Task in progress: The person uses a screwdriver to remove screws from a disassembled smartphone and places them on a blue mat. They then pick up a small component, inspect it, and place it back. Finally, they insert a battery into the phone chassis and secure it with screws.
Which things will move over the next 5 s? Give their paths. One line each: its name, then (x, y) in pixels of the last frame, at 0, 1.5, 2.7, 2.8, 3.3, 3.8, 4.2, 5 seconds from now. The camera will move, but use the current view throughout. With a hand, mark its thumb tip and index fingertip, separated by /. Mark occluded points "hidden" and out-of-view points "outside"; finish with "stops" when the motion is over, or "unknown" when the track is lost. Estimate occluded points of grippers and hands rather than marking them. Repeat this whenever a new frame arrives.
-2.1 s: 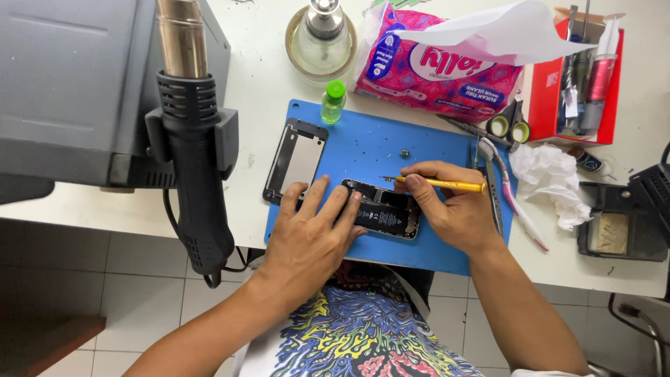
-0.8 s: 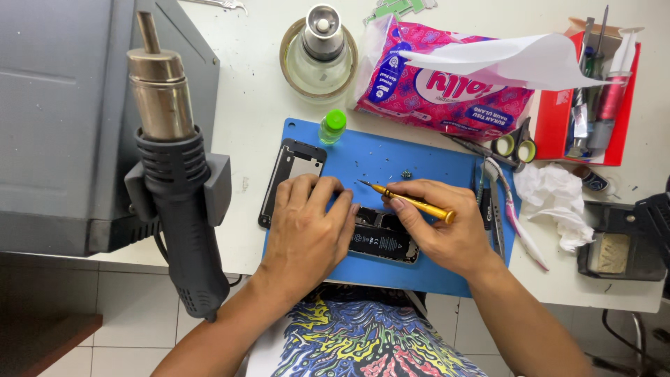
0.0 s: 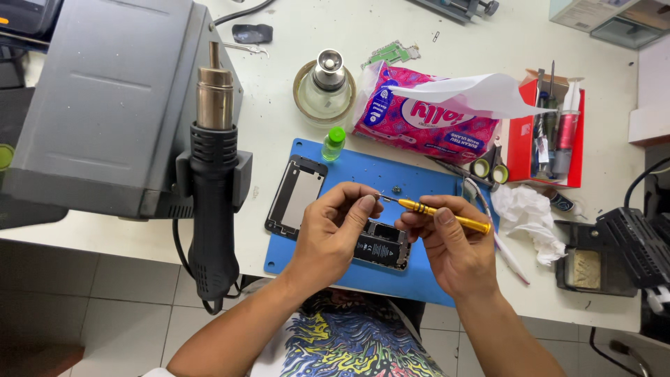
gold precision screwdriver: (440, 214) (435, 233) (442, 225) (441, 224) (428, 223) (397, 224) (393, 223) (373, 230)
left hand: (369, 200)/(380, 201) (365, 195)/(373, 206) (367, 197)/(374, 217) (363, 196)/(374, 216) (342, 212)/(344, 204) (342, 236)/(342, 215) stops
right hand: (442, 213)/(422, 201) (424, 238)/(433, 230) (430, 231)/(461, 206) (429, 230)/(459, 205) (423, 223)/(459, 197) (386, 223)/(402, 224) (382, 223)/(397, 222) (360, 227)/(364, 232)

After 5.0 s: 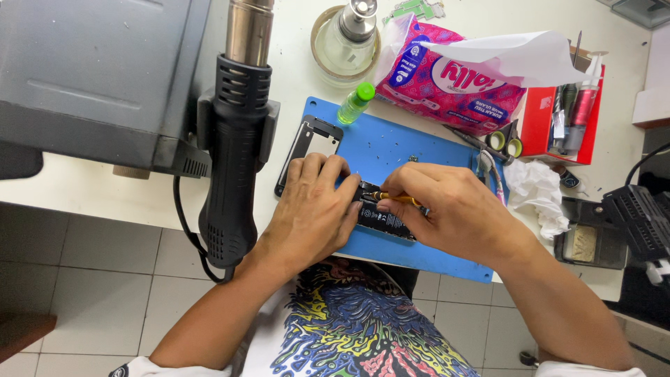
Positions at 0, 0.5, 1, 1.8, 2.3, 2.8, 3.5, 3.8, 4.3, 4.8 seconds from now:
gold precision screwdriver: (400, 198) (392, 188) hidden hidden hidden hidden hidden hidden hidden (479, 183)
left hand: (356, 205)/(355, 183) (355, 206)/(356, 184) (356, 207)/(357, 183) (354, 204)/(352, 193) (356, 204)/(356, 187) (354, 204)/(351, 191) (354, 208)/(351, 191) (356, 206)/(348, 195) (352, 204)/(345, 194) (400, 221)/(411, 214)
right hand: (385, 195)/(391, 200) (383, 189)/(382, 191) (383, 198)/(390, 194) (376, 188)/(382, 195) (376, 193)/(373, 188) (375, 195)/(365, 185) (372, 196)/(363, 188) (370, 191)/(353, 183) (382, 197)/(363, 185) (471, 179)/(477, 158)

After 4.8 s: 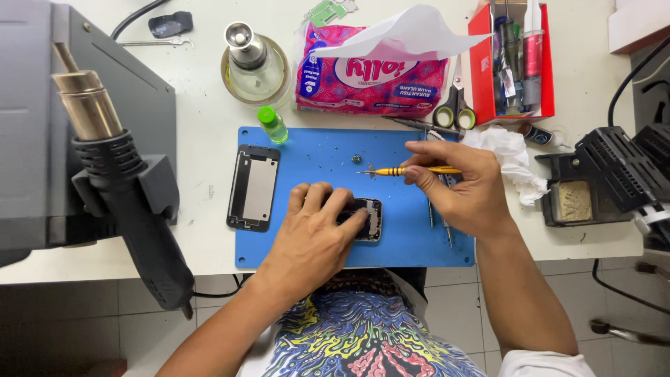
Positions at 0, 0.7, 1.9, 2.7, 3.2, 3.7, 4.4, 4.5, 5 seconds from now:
gold precision screwdriver: (417, 171) (420, 159) (398, 154) (393, 163) (367, 167) stops
tiny metal bracket: (372, 171) (372, 171) (372, 171) hidden hidden (303, 168) hidden hidden hidden
left hand: (353, 225)/(362, 216) (348, 214)/(354, 199) (350, 190)/(352, 180) (346, 181)/(346, 179) (304, 174)/(304, 175) (298, 168)/(297, 161) (337, 160)/(348, 165) (338, 158)/(351, 166) (338, 160)/(355, 163)
right hand: (407, 169)/(405, 146) (418, 168)/(420, 152) (416, 195)/(399, 174) (410, 206)/(393, 180) (400, 211)/(389, 181) (369, 163)/(369, 152) (354, 162)/(348, 159) (355, 162)/(349, 158) (356, 161)/(354, 159)

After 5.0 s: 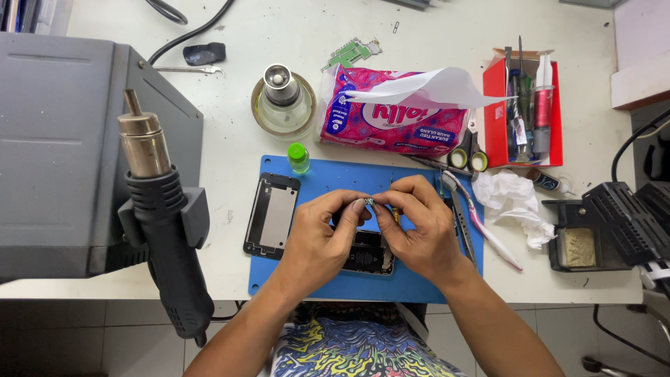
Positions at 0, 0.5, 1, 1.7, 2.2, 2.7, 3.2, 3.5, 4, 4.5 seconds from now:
left hand: (359, 199)/(375, 202) (360, 200)/(376, 201) (363, 197)/(372, 213) (363, 200)/(367, 222) (357, 194)/(361, 223) (359, 194)/(365, 224) (367, 198)/(369, 213) (367, 197)/(369, 215) (363, 196)/(366, 217) (368, 196)/(375, 207)
right hand: (375, 200)/(373, 198) (376, 199)/(374, 200) (374, 204)/(373, 203) (377, 201)/(368, 205) (371, 207)/(366, 209) (380, 203)/(369, 217) (379, 201)/(370, 218) (379, 200)/(370, 222) (382, 200)/(370, 224) (376, 201)/(369, 211)

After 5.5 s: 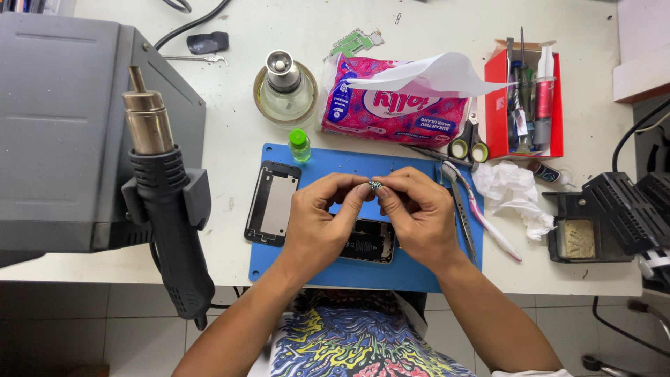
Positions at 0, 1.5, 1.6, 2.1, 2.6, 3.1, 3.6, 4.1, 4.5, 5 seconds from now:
left hand: (362, 183)/(376, 181) (360, 191)/(373, 196) (362, 192)/(375, 196) (363, 194)/(377, 196) (361, 193)/(376, 199) (360, 192)/(377, 197) (361, 190)/(378, 196) (366, 194)/(379, 199) (362, 192)/(375, 193) (327, 179)/(339, 161)
right hand: (382, 185)/(371, 182) (381, 190)/(371, 183) (381, 191)/(372, 185) (379, 194)/(372, 183) (382, 196)/(373, 188) (382, 194)/(374, 185) (384, 194)/(376, 183) (376, 198)/(373, 188) (375, 199)/(375, 189) (383, 182)/(382, 175)

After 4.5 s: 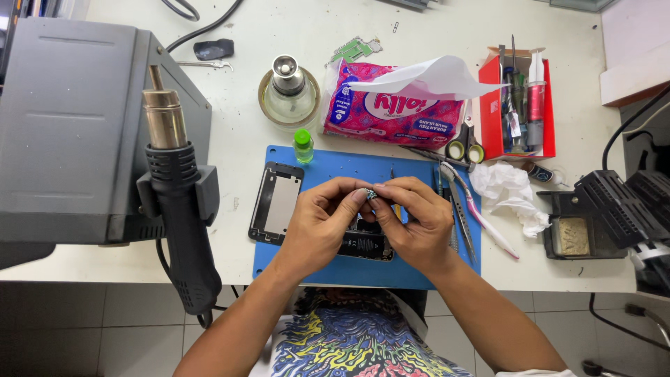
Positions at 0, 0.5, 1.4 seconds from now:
gold precision screwdriver: (396, 212) (396, 212) (397, 186)
small round component studded with screws: (371, 194) (378, 176) hidden
left hand: (364, 189)/(377, 190) (331, 176)/(342, 159) (311, 188)/(321, 170)
right hand: (377, 196)/(377, 186) (384, 179)/(383, 172) (399, 199)/(399, 174)

